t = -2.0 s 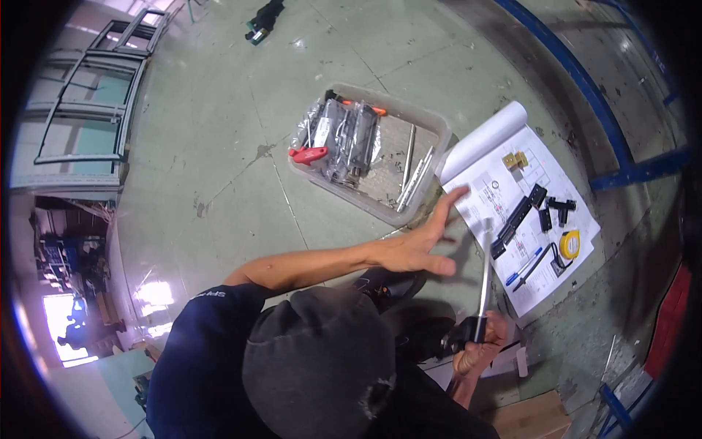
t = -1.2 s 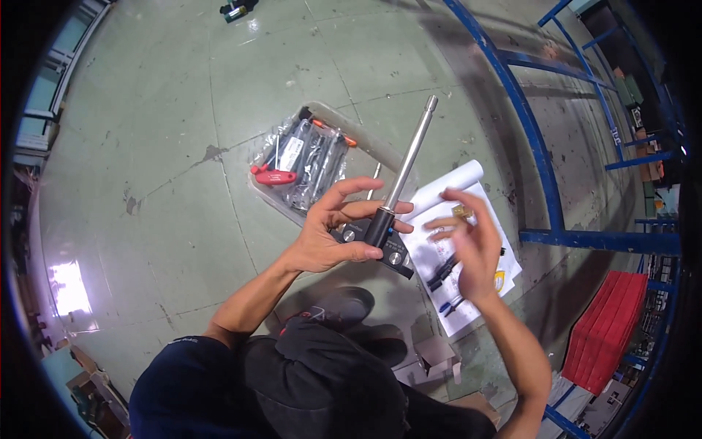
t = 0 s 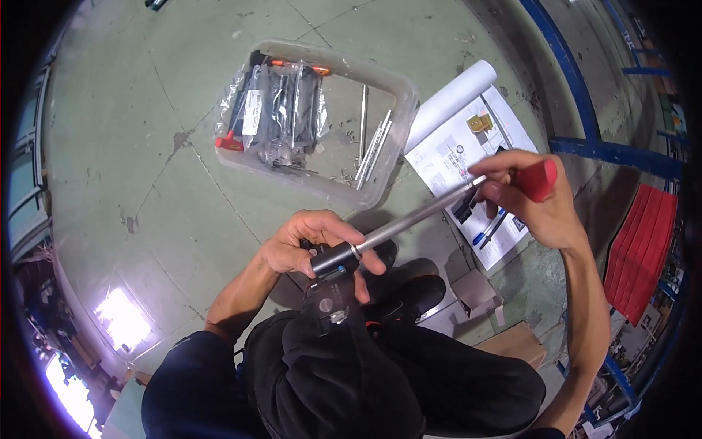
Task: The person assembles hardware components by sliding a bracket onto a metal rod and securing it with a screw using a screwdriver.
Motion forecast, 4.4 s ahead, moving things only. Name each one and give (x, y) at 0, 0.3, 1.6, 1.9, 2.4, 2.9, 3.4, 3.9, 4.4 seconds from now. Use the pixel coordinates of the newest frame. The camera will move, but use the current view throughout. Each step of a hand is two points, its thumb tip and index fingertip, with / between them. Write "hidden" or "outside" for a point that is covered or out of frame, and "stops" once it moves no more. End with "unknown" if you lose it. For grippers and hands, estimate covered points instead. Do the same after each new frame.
black roller bracket with steel rod: (371, 240) (389, 259) (428, 253) (422, 217) (435, 205) (430, 200) (434, 190) (431, 178) (434, 197)
red T-handle hex screwdriver: (534, 181) (539, 203) (533, 220) (560, 341) (519, 335) (501, 310) (517, 298) (517, 280) (514, 287)
left hand: (306, 274)/(362, 236) (324, 283)/(383, 249) (378, 288)/(425, 250) (369, 263)/(413, 214) (384, 255)/(423, 200) (385, 255)/(419, 196) (402, 246)/(423, 179) (408, 234)/(422, 168) (404, 252)/(428, 194)
right hand: (488, 186)/(476, 169) (492, 215)/(489, 208) (511, 210)/(533, 192) (521, 325)/(544, 296) (502, 324)/(521, 306) (491, 318)/(493, 307) (500, 310)/(532, 314) (523, 290)/(538, 254) (508, 293)/(527, 259)

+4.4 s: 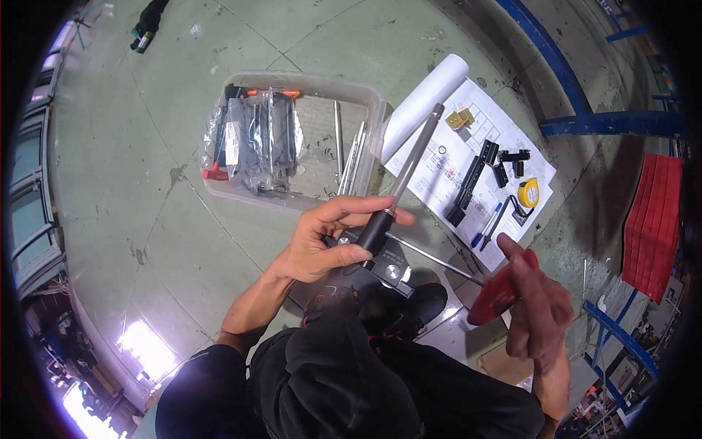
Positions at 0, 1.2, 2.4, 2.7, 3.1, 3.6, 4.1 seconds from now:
black roller bracket with steel rod: (394, 202) (390, 203) (391, 203) (387, 204) (402, 214) (393, 215) (396, 211)
red T-handle hex screwdriver: (499, 290) (496, 282) (508, 279) (511, 278) (514, 264) (498, 284) (503, 286)
left hand: (368, 262)/(387, 200) (370, 267)/(389, 205) (371, 266)/(388, 203) (374, 274)/(390, 210) (381, 283)/(398, 218) (375, 278)/(393, 220) (361, 275)/(394, 211)
right hand: (494, 298)/(506, 257) (483, 293)/(484, 289) (506, 282)/(521, 236) (499, 287)/(491, 276) (512, 269)/(525, 228) (493, 278)/(487, 294) (494, 291)/(513, 246)

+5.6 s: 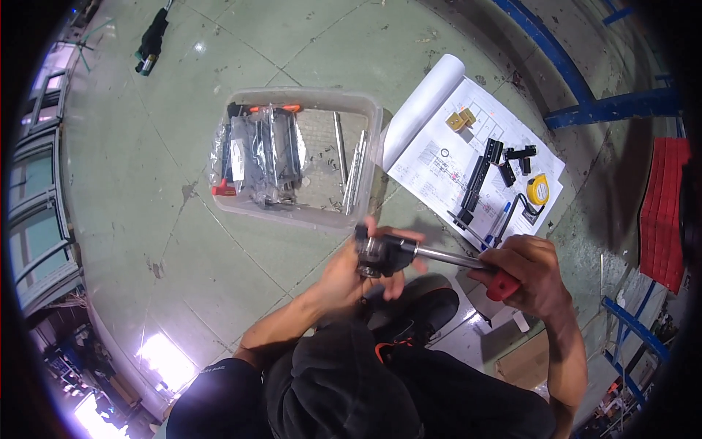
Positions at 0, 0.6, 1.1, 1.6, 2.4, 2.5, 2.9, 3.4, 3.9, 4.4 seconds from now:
black roller bracket with steel rod: (420, 251) (422, 255) (470, 220) hidden hidden hidden hidden hidden hidden hidden
red T-handle hex screwdriver: (501, 282) (493, 312) (590, 190) hidden hidden hidden hidden hidden hidden hidden
left hand: (358, 215)/(414, 227) (414, 265)/(398, 218) (443, 245)/(446, 212) unknown
right hand: (480, 281)/(490, 259) (467, 297)/(471, 273) (578, 182)/(564, 187) unknown

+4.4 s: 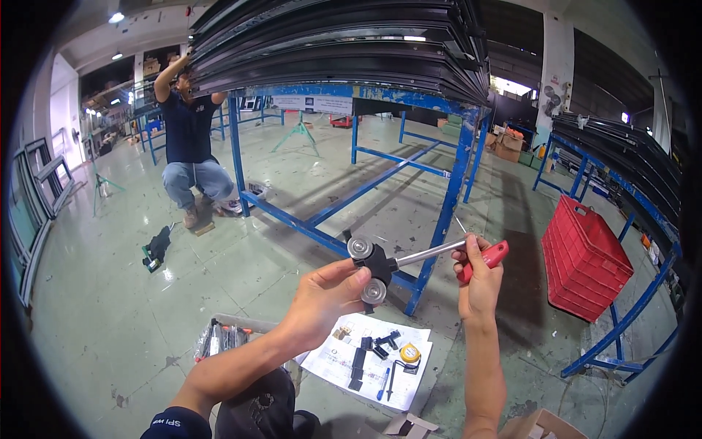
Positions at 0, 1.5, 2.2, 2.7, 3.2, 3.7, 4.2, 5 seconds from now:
red T-handle hex screwdriver: (484, 259) (484, 257) (469, 261) (467, 261) (468, 261) (470, 261) (467, 261) (474, 261)
left hand: (362, 274)/(370, 262) (371, 289)/(378, 274) (360, 296)/(390, 284) (362, 298)/(389, 284) (361, 297)/(388, 284) (358, 296)/(385, 285) (363, 293)/(375, 283) (361, 297)/(370, 285)
right hand: (474, 238)/(468, 236) (472, 234)/(468, 234) (457, 242)/(451, 235) (454, 243)/(448, 236) (455, 243)/(449, 237) (457, 242)/(451, 235) (455, 242)/(447, 236) (460, 241)/(455, 233)

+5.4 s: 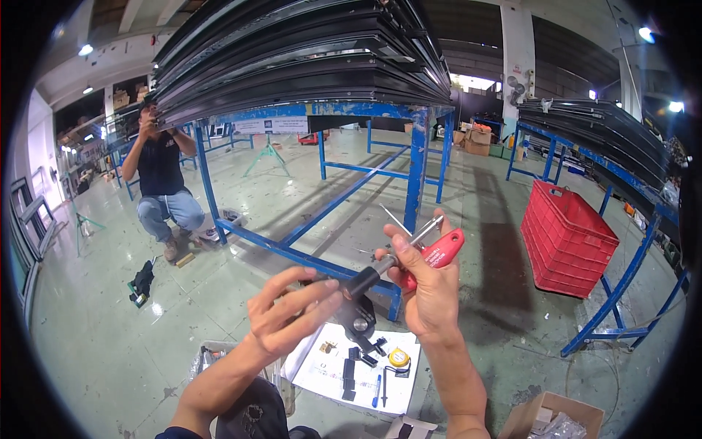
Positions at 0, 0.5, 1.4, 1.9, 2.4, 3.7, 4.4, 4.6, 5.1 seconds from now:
black roller bracket with steel rod: (380, 269) (429, 163) (407, 25) (409, 26) (402, 31) (401, 32) (405, 32) (407, 32) (415, 21)
red T-handle hex screwdriver: (435, 256) (489, 185) (444, 38) stops
left hand: (322, 298)/(341, 294) (366, 173)/(391, 146) (388, 14)/outside (385, 15)/outside (383, 17)/outside (382, 20)/outside (387, 20)/outside (388, 19)/outside (400, 8)/outside
right hand: (402, 239)/(434, 212) (474, 143)/(480, 143) (433, 20)/(423, 26) (432, 17)/(423, 24) (428, 20)/(421, 26) (426, 20)/(419, 27) stops

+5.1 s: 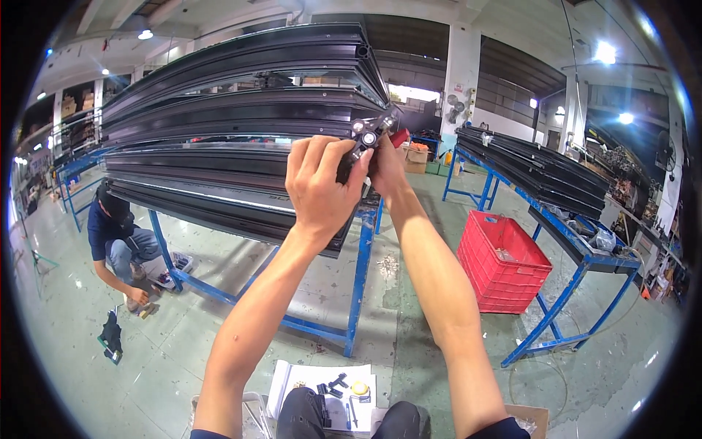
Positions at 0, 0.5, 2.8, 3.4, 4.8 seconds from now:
black roller bracket with steel rod: (371, 138) (374, 152) (420, 186) (390, 284) (295, 435)
red T-handle hex screwdriver: (398, 137) (395, 137) (461, 164) (420, 269) outside
left hand: (361, 154)/(350, 145) (383, 160)/(364, 172) (406, 218)/(418, 220) (374, 324)/(368, 302) outside/(293, 431)
right hand: (378, 121)/(368, 126) (379, 119)/(366, 130) (427, 150)/(432, 135) (386, 286)/(395, 270) outside

